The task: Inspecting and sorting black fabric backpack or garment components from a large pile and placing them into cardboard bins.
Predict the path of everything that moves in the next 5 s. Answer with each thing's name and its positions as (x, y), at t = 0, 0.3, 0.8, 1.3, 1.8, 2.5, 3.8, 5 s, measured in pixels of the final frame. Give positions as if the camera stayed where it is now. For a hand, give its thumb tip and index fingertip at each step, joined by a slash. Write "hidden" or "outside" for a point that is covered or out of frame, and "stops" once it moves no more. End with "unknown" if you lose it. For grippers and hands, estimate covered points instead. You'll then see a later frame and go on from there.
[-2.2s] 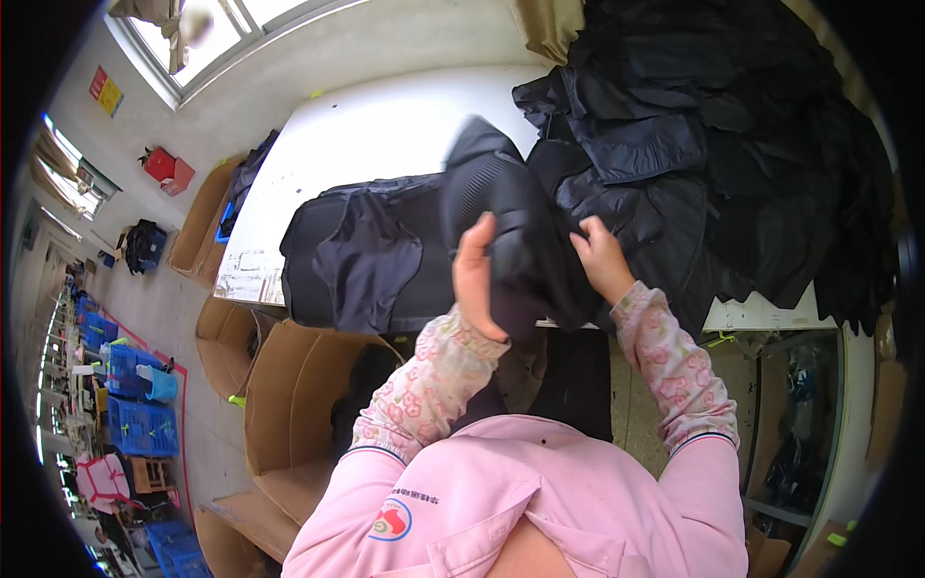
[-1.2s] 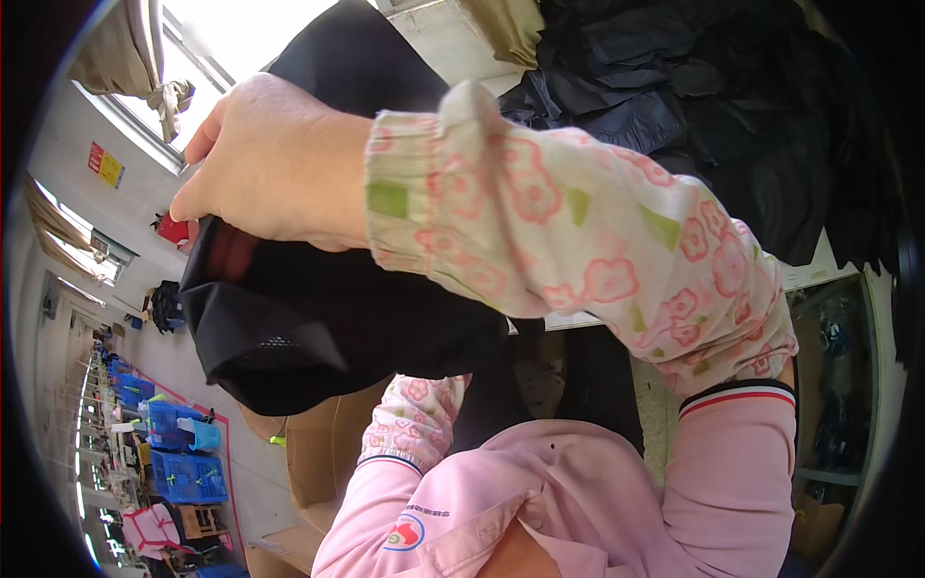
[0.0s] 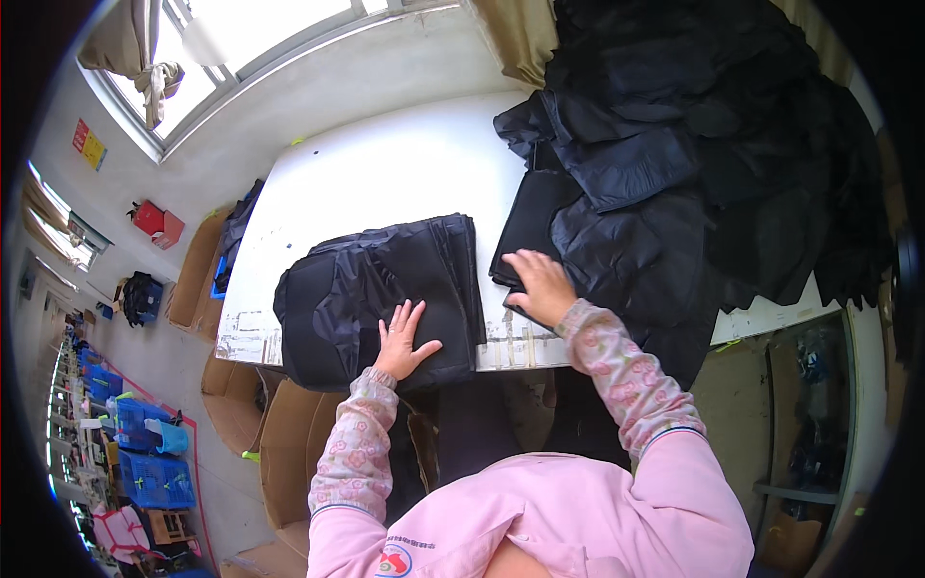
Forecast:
black fabric panel: (629, 267) (633, 260) (595, 243) (561, 305) (563, 301) (526, 330) (542, 376) (609, 293)
left hand: (441, 346)/(423, 304) (443, 333)/(427, 295) (500, 332)/(501, 273) (522, 278)/(518, 257) (513, 284)/(505, 253) (468, 333)/(494, 304) (470, 292)/(471, 286) (428, 313)/(397, 238)
right hand: (513, 294)/(512, 269) (566, 268)/(565, 261) (648, 153)/(629, 148) (542, 338)/(551, 277) (566, 317)/(560, 310) (610, 265)/(598, 262) (624, 302)/(617, 285) (646, 208)/(637, 190)

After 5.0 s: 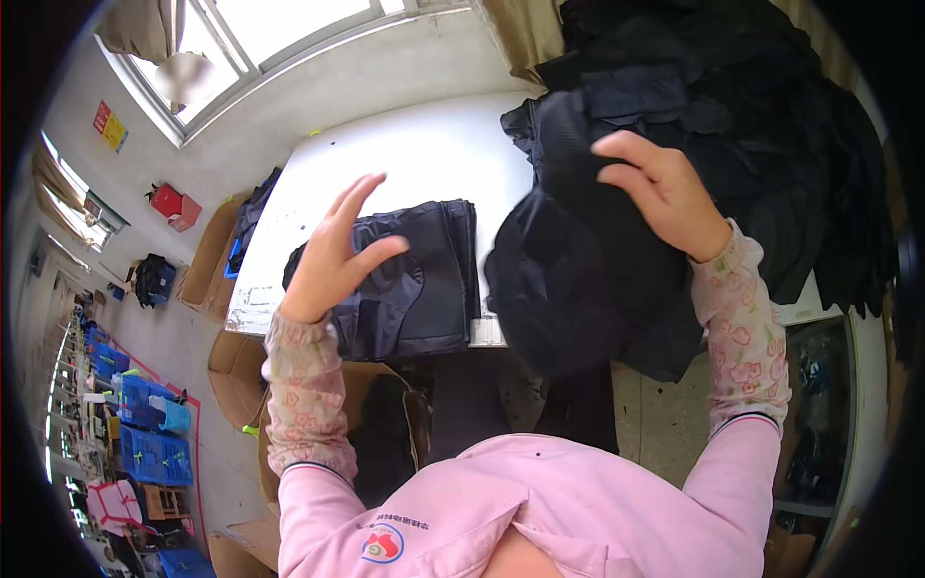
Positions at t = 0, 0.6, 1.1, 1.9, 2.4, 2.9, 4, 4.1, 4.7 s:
black fabric panel: (578, 253) (533, 228) (517, 196) (355, 262) (367, 249) hidden (366, 277) stops
black fabric panel: hidden (624, 279) (624, 279) (624, 279) (624, 279) (624, 279) (624, 279) (612, 282) (563, 251)
left hand: (414, 266)/(393, 202) (500, 164)/(473, 134) (443, 253)/(443, 238) (287, 294)/(269, 279) (455, 317)/(436, 275) unknown
right hand: (615, 179)/(608, 163) (688, 169)/(683, 152) (413, 64)/(438, 72) (440, 269)/(455, 242) (470, 244)/(472, 243) (466, 173)/(464, 172) (648, 240)/(659, 219) (650, 245)/(654, 233) (582, 310)/(605, 261)

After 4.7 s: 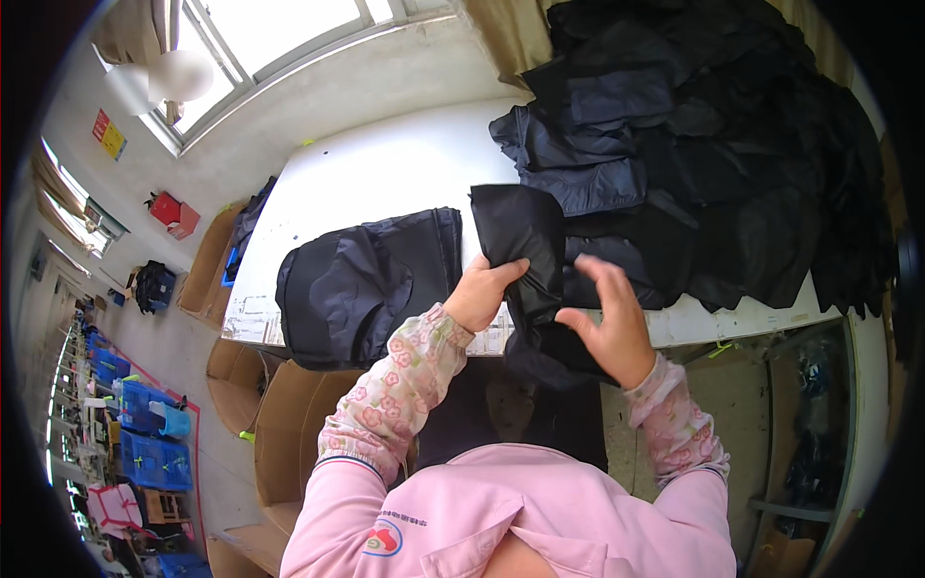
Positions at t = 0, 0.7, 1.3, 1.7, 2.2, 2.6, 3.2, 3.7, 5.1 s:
black fabric panel: (528, 267) (534, 307) (494, 313) (492, 290) (474, 286) (531, 265) (457, 236) (467, 305) (543, 245)
left hand: (533, 265)/(539, 250) (499, 317)/(508, 293) (426, 277)/(450, 268) (437, 292)/(459, 278) (437, 248)/(448, 239) (480, 361)/(490, 332) (500, 281)/(524, 280) (313, 327)/(392, 287) (460, 228)/(440, 144)
right hand: (557, 323)/(580, 273) (611, 233)/(593, 231) (588, 246)/(591, 234) (577, 244)/(572, 233) (537, 260)/(536, 243) (576, 138)/(572, 135) (544, 226)/(536, 217) (591, 248)/(594, 237) (600, 216)/(568, 160)

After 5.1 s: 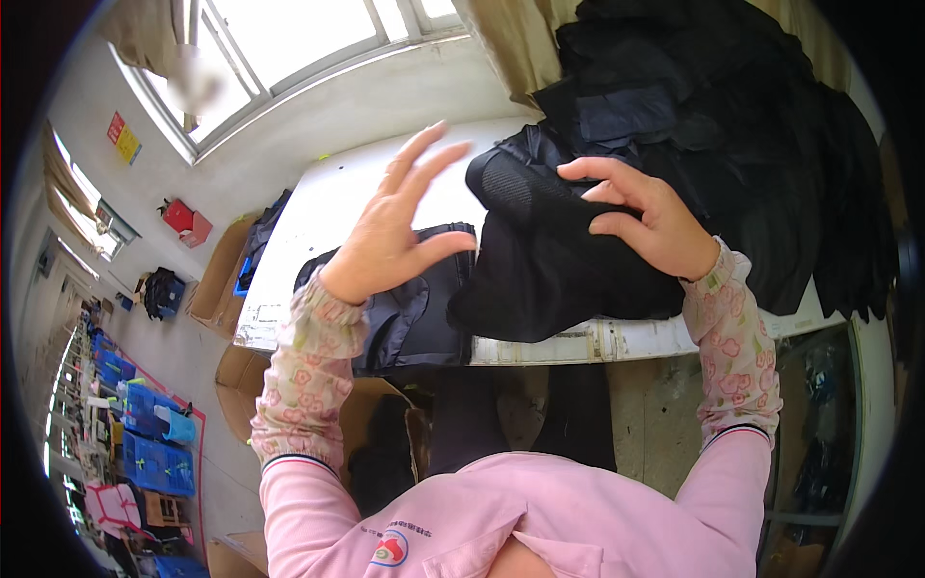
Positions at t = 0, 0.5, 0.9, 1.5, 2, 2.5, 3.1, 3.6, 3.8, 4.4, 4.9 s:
black fabric panel: (556, 246) (508, 217) (507, 208) (504, 215) (492, 219) (447, 252) (366, 287) (389, 295) stops
black fabric panel: (584, 200) (584, 200) (584, 200) (584, 200) (584, 200) (584, 200) (584, 200) (584, 200) (597, 201) (551, 271) (536, 305)
left hand: (479, 233)/(462, 157) (451, 158)/(427, 132) (457, 146)/(432, 119) (452, 144)/(428, 116) (461, 149)/(440, 118) (457, 314)/(492, 324) (288, 332)/(281, 327) (447, 338)/(432, 300) (448, 340)/(434, 302) (455, 313)/(449, 297) (544, 317)/(525, 284)
right hand: (607, 223)/(577, 172) (683, 193)/(672, 176) (641, 192)/(636, 173) (613, 195)/(616, 158) (602, 176)/(595, 124) (305, 140)/(313, 137) (435, 268)/(444, 245) (517, 255)/(520, 227) (586, 233)/(579, 221) (591, 310)/(581, 277) (537, 265)/(534, 261)

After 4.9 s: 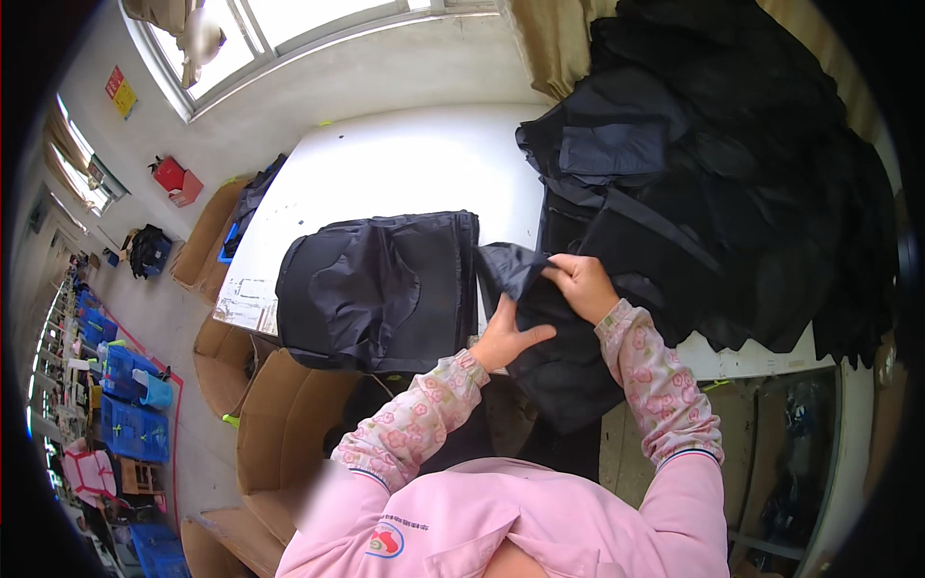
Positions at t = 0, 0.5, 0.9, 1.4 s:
black fabric panel: (556, 332) (545, 323) (553, 390) (530, 359)
left hand: (549, 330)/(533, 290) (512, 278)/(522, 252) (544, 354)/(560, 331) (521, 305)/(545, 278)
right hand: (549, 274)/(546, 268) (583, 277)/(576, 283) (562, 290)/(563, 282) (558, 298)/(562, 272)

